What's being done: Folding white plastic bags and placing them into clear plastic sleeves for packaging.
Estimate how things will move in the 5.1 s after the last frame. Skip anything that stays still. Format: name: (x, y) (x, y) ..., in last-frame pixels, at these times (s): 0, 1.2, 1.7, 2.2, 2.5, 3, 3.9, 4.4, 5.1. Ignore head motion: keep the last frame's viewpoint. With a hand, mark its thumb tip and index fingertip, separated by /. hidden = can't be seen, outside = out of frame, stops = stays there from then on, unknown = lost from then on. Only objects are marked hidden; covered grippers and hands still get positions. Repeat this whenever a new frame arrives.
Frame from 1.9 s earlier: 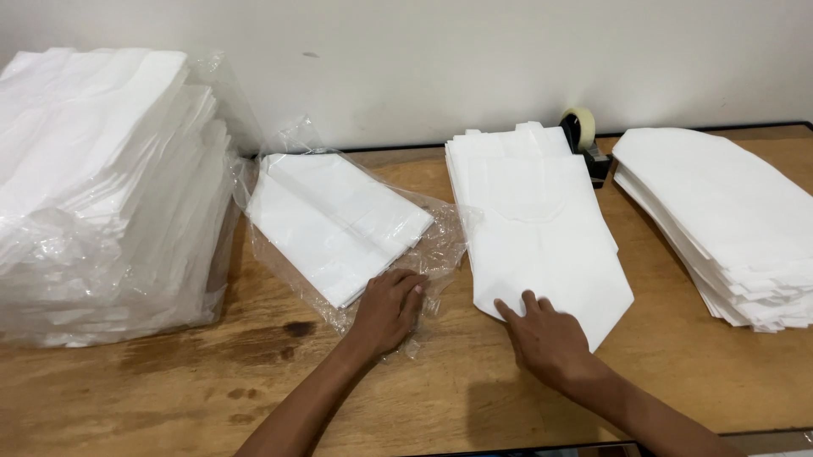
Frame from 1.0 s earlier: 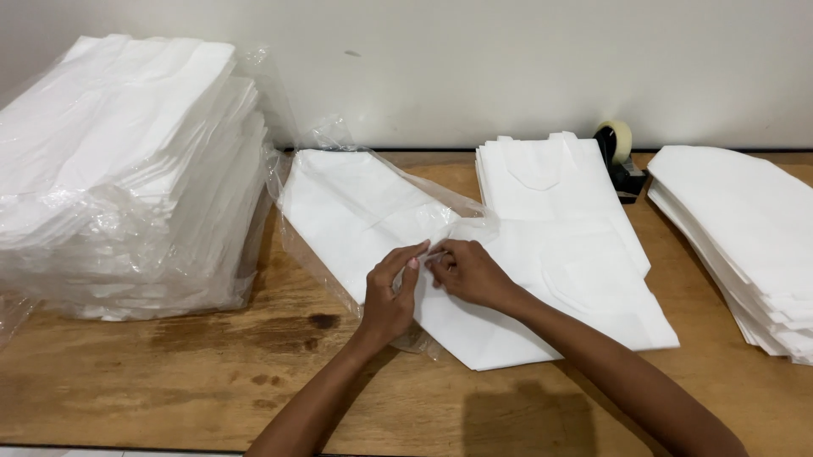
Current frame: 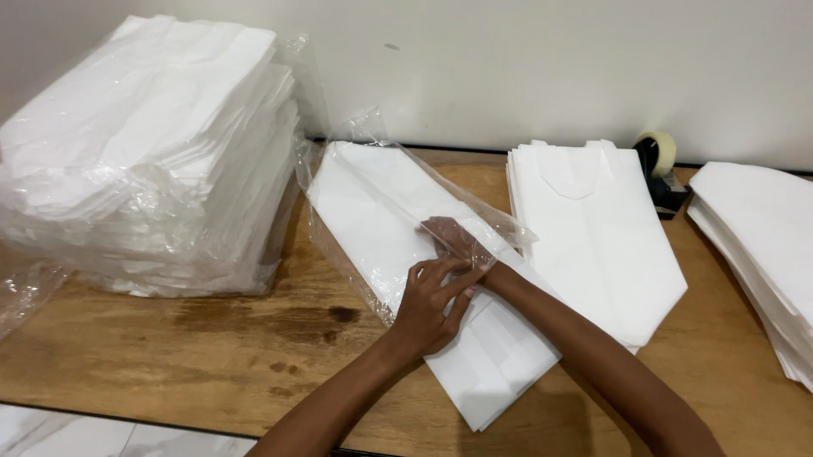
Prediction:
white bag with handles: (445, 298) (388, 222) (375, 212) (396, 219) stops
white bag with handles: (594, 236) (594, 236) (594, 236) (594, 236) (594, 236) (594, 236) (638, 361) (572, 343) (518, 325)
left hand: (469, 288)/(485, 271) (468, 292)/(480, 275) (466, 295)/(478, 274) (467, 293)/(481, 281) (470, 298)/(482, 288) (472, 298)/(484, 295) (447, 271)/(462, 255) (448, 273)/(467, 259) (459, 284)/(476, 271)
right hand: (431, 248)/(429, 227) (387, 254)/(379, 225) (375, 227)/(369, 203) (454, 268)/(441, 251) (506, 308)/(498, 298) (572, 327)/(561, 295) (512, 337)/(503, 339) (459, 273)/(458, 266) (444, 261)/(444, 229)

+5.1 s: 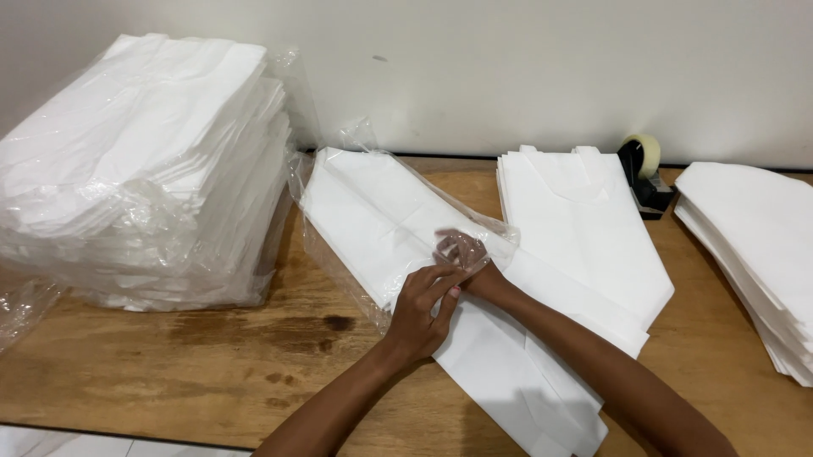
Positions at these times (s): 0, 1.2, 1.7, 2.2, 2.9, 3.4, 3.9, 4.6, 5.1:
white bag with handles: (514, 328) (424, 259) (393, 226) stops
white bag with handles: (582, 235) (582, 235) (582, 235) (582, 235) (582, 235) (615, 251) (618, 266) (625, 339) (619, 342)
right hand: (441, 267)/(439, 235) (389, 267)/(386, 237) (356, 230)/(356, 206) (371, 220)/(364, 200) (514, 310)/(507, 296) (565, 324)/(575, 284) (557, 333)/(558, 324) (519, 331)/(514, 311) (510, 339)/(495, 318)

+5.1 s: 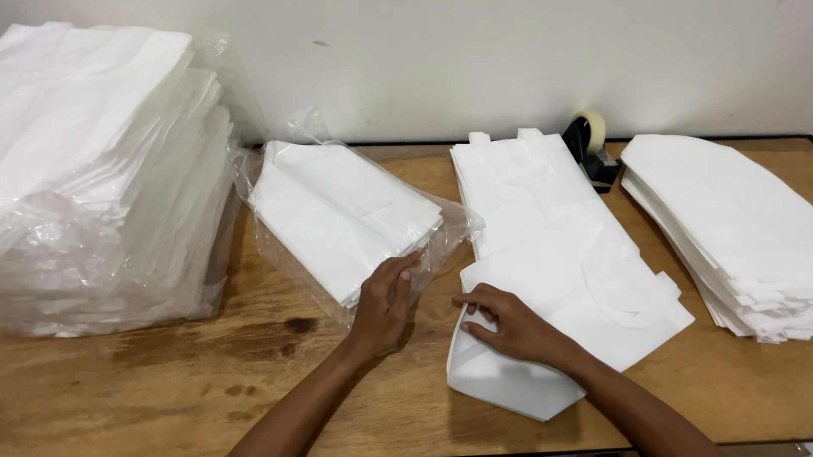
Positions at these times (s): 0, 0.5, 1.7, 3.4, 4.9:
white bag with handles: (565, 317) (527, 311) (399, 289) (340, 221) (345, 220)
white bag with handles: (531, 190) (531, 190) (531, 190) (531, 190) (554, 254)
left hand: (402, 270)/(420, 251) (405, 276)/(421, 257) (421, 288)/(436, 268) (414, 287)/(429, 266) (428, 292)/(441, 279)
right hand: (471, 322)/(455, 303) (419, 265)/(410, 260) (420, 324)/(409, 295) (391, 260)/(377, 231) (503, 319)/(505, 303)

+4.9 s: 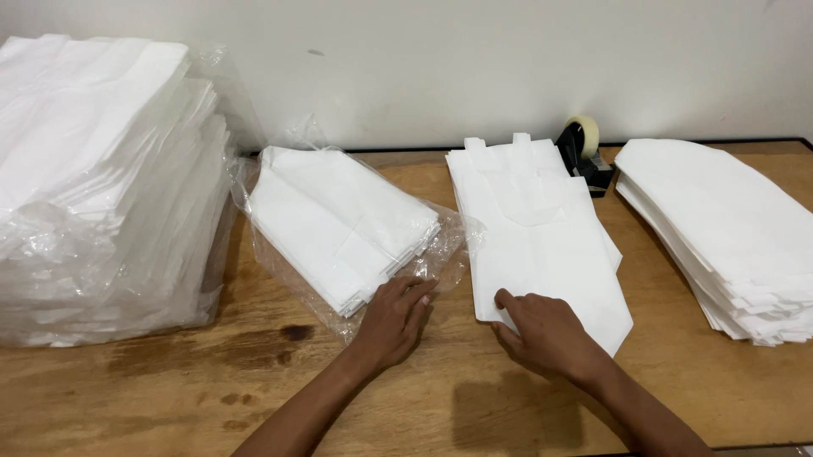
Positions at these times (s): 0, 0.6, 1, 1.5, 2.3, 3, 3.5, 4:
white bag with handles: (546, 264) (561, 345) (539, 341) (545, 343) (473, 322) (418, 315) (385, 264) (351, 225)
left hand: (425, 299)/(438, 286) (410, 286)/(426, 268) (405, 284)/(423, 265) (404, 284)/(424, 266) (410, 292)/(427, 271) (411, 291)/(427, 274) (410, 291)/(426, 276) (407, 290)/(420, 270)
right hand: (500, 326)/(503, 310) (441, 312)/(439, 313) (445, 260)/(449, 249) (412, 296)/(426, 292) (374, 228)/(378, 223) (412, 306)/(405, 289) (367, 273)/(357, 243) (322, 226)/(316, 202)

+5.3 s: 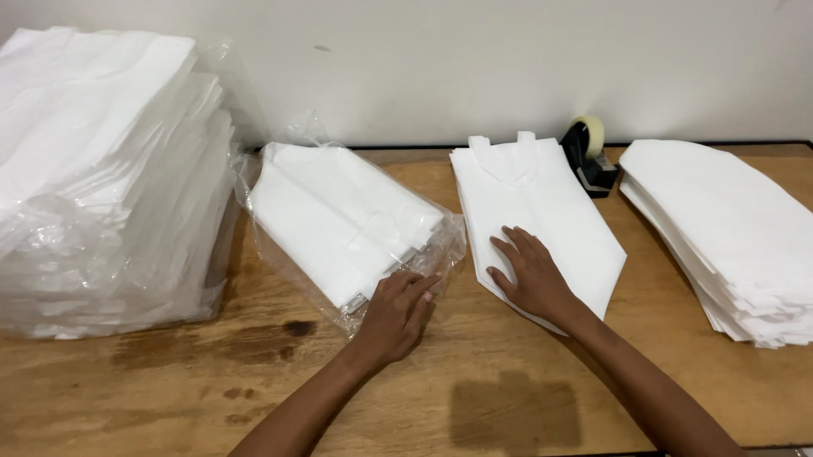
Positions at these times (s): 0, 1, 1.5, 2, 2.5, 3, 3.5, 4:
white bag with handles: (539, 232) (556, 296) (544, 307) (531, 360) (527, 389) (478, 371) (435, 327) (441, 335)
left hand: (429, 297)/(440, 281) (421, 288)/(436, 277) (421, 290)/(435, 278) (422, 289)/(436, 276) (416, 285)/(430, 268) (420, 285)/(430, 263) (427, 292)/(433, 266) (421, 283)/(427, 256)
right hand: (492, 270)/(489, 244) (520, 319)/(510, 300) (489, 216)/(485, 198) (500, 248)/(499, 241) (474, 287)/(458, 282) (404, 282)/(398, 282) (366, 240)/(356, 225) (386, 245)/(386, 236)

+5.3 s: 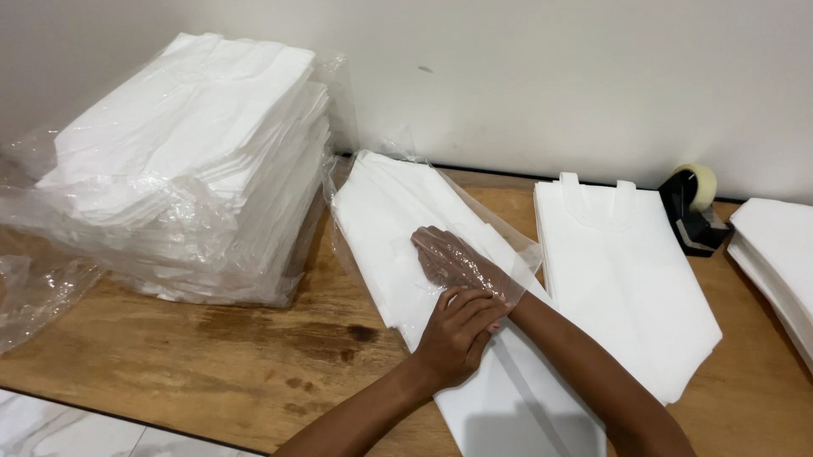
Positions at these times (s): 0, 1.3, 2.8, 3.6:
clear plastic sleeve: (426, 235) (428, 236) (423, 245) (434, 252)
white bag with handles: (489, 340) (438, 264) (422, 242) (429, 249)
left hand: (489, 320)/(508, 304) (488, 317)/(505, 300) (497, 323)/(512, 306) (512, 333)/(521, 317)
right hand: (443, 228)/(421, 224) (445, 275)/(435, 230) (411, 248)/(403, 221) (562, 306)/(553, 299)

